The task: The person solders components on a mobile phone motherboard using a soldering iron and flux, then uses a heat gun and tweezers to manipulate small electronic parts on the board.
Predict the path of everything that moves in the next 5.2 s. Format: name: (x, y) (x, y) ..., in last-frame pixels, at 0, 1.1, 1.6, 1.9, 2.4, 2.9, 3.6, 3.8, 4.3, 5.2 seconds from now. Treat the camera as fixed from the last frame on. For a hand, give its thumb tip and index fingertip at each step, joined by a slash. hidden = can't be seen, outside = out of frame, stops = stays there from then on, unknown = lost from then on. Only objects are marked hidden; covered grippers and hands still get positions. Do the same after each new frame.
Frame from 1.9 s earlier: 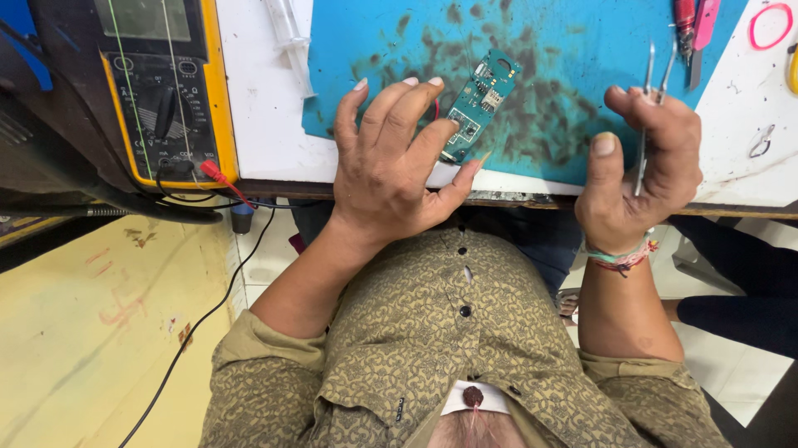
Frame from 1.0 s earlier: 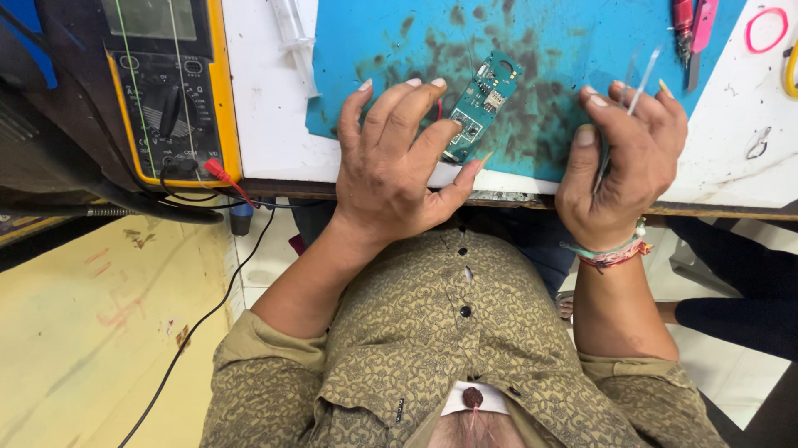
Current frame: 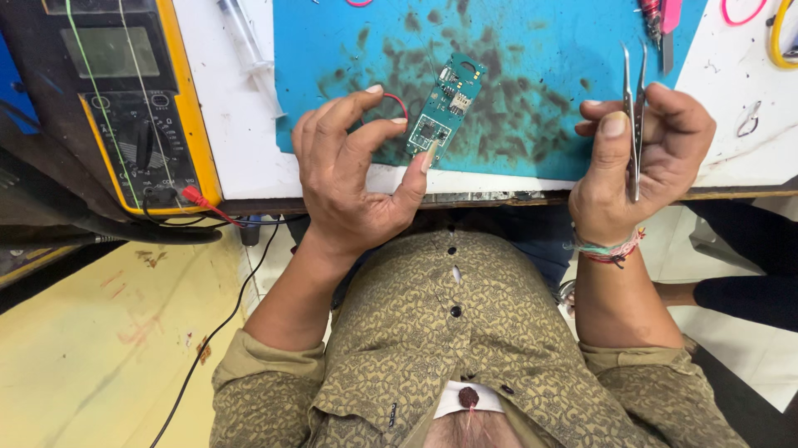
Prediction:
metal curved tweezers: (635, 124) (599, 152) (579, 157) (600, 152) (646, 128) (622, 120) (612, 120) (611, 121) (622, 120) (620, 121)
white folding magnifier loupe: hidden hidden (525, 168) (535, 148) (534, 100) (535, 100) (514, 88) (517, 91) (535, 101) (535, 103)
right hand: (616, 117)/(648, 98) (583, 139)/(597, 126) (529, 181)/(559, 158) (575, 144)/(584, 126) (622, 106)/(631, 92) (589, 113)/(605, 95) (583, 115)/(598, 98) stops

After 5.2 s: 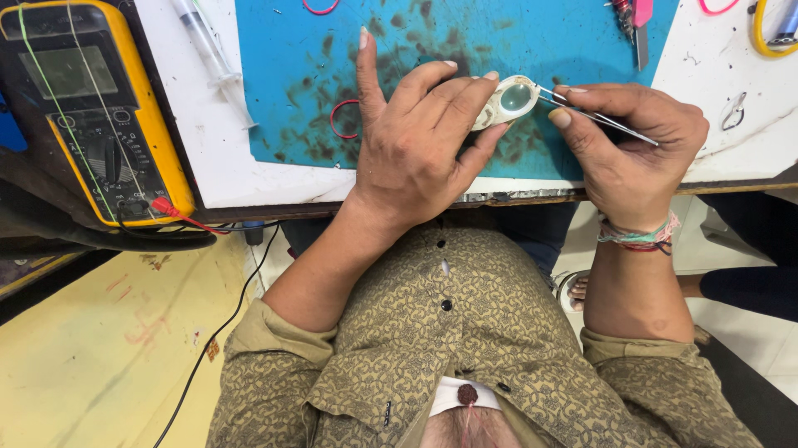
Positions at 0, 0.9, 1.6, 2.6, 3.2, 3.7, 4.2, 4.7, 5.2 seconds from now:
metal curved tweezers: (597, 117) (590, 129) (575, 144) stops
right hand: (559, 108)/(573, 91) (568, 111)/(589, 107) (546, 125)/(562, 117) (544, 126)/(564, 118) (541, 126)/(558, 121) (542, 127)/(558, 121) (542, 128)/(560, 119) (539, 132)/(556, 124) (544, 127)/(562, 118)

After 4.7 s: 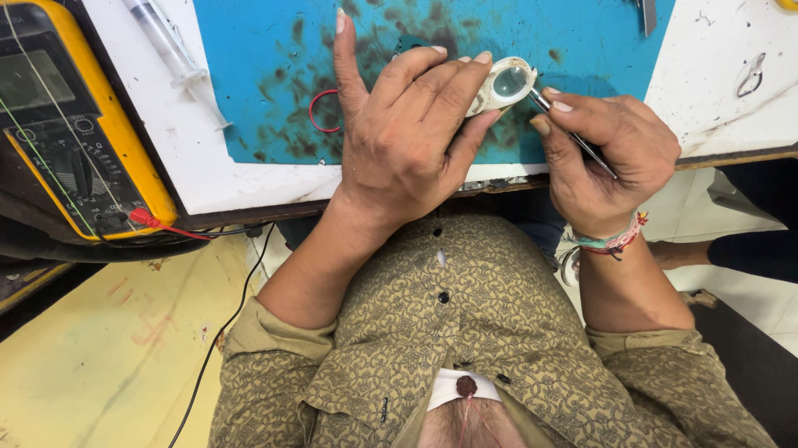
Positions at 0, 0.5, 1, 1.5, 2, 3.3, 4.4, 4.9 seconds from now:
metal curved tweezers: (575, 133) (577, 130) (579, 126) (612, 106) (626, 79) (619, 76) (614, 68) (616, 62)
white folding magnifier loupe: (501, 86) (501, 89) (500, 89) (504, 92) (507, 86) (501, 88) (291, 20) (288, 25)
left hand: (482, 112)/(480, 60) (484, 113)/(479, 62) (484, 114)/(480, 62) (489, 116)/(488, 63) (494, 112)/(498, 53) (493, 114)/(494, 56) (309, 53)/outside (308, 57)/outside
right hand: (536, 116)/(555, 107) (541, 110)/(561, 100) (545, 106)/(565, 96) (579, 102)/(595, 85) (584, 82)/(597, 63) (579, 82)/(591, 62) (584, 71)/(600, 51) (585, 64)/(602, 40)

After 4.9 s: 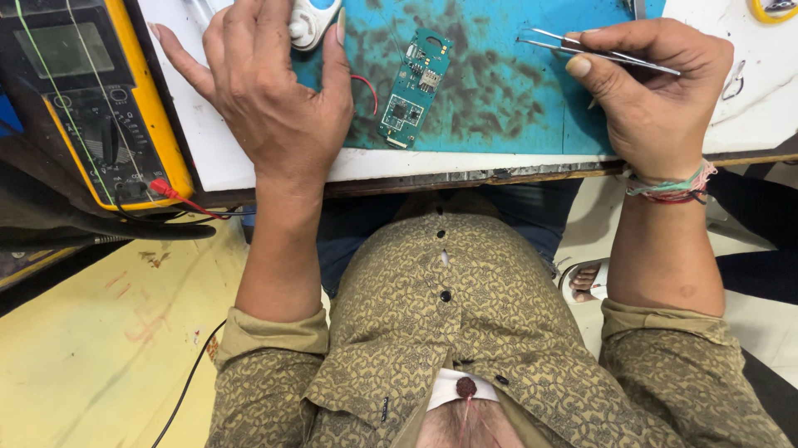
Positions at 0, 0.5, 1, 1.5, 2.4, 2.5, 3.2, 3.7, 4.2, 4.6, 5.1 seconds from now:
metal curved tweezers: (601, 53) (599, 53) (598, 56) (597, 59) (626, 51) (641, 50) (479, 110) (475, 117) stops
white folding magnifier loupe: (313, 17) (316, 17) (297, 6) stops
left hand: (330, 41)/outside (337, 37)/outside (384, 59)/(367, 28) (503, 135)/(493, 60) (489, 132)/(468, 49) (464, 125)/(431, 52) (410, 136)/(380, 95) (401, 136)/(379, 107) stops
right hand: (574, 55)/(588, 35) (569, 59)/(585, 38) (571, 62)/(585, 41) (569, 62)/(583, 39) (600, 49)/(615, 38) (614, 37)/(624, 31) (456, 105)/(460, 89) (442, 105)/(447, 92) stops

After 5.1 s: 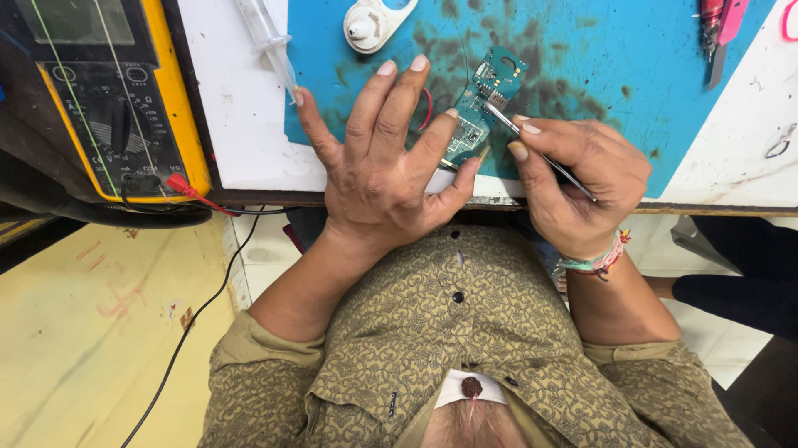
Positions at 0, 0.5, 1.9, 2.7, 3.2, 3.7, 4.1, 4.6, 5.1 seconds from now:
metal curved tweezers: (541, 152) (540, 149) (796, 39) stops
green phone motherboard: (483, 105) (484, 105) (497, 109) (491, 105) (509, 109) (507, 107) stops
right hand: (516, 140)/(528, 129) (516, 138)/(526, 126) (732, 116)/(747, 106) (739, 116)/(751, 110) outside outside outside (792, 156)/outside outside

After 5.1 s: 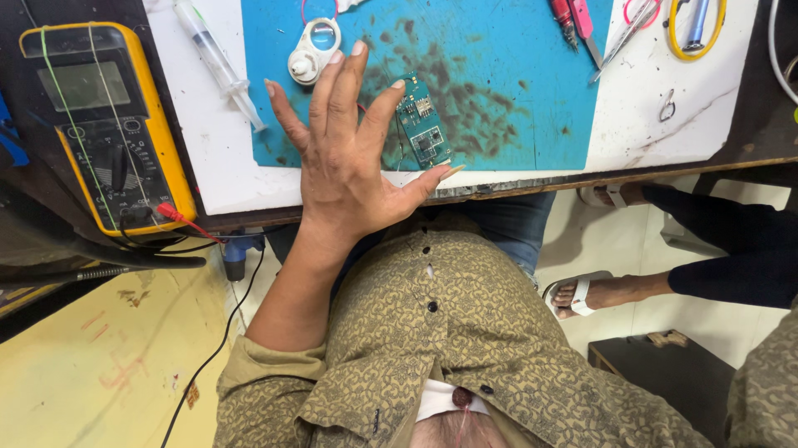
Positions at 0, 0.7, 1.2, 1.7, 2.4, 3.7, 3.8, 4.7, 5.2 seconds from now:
black corded soldering iron: hidden hidden hidden hidden (574, 153) (488, 193) stops
left hand: (451, 169)/(398, 94) (350, 124)/(302, 73) unknown
right hand: (659, 122)/(668, 128) (615, 88)/(629, 105) (517, 139)/(538, 162) (496, 161)/(523, 175) (570, 152)/(585, 121) (451, 164)/(463, 156) stops

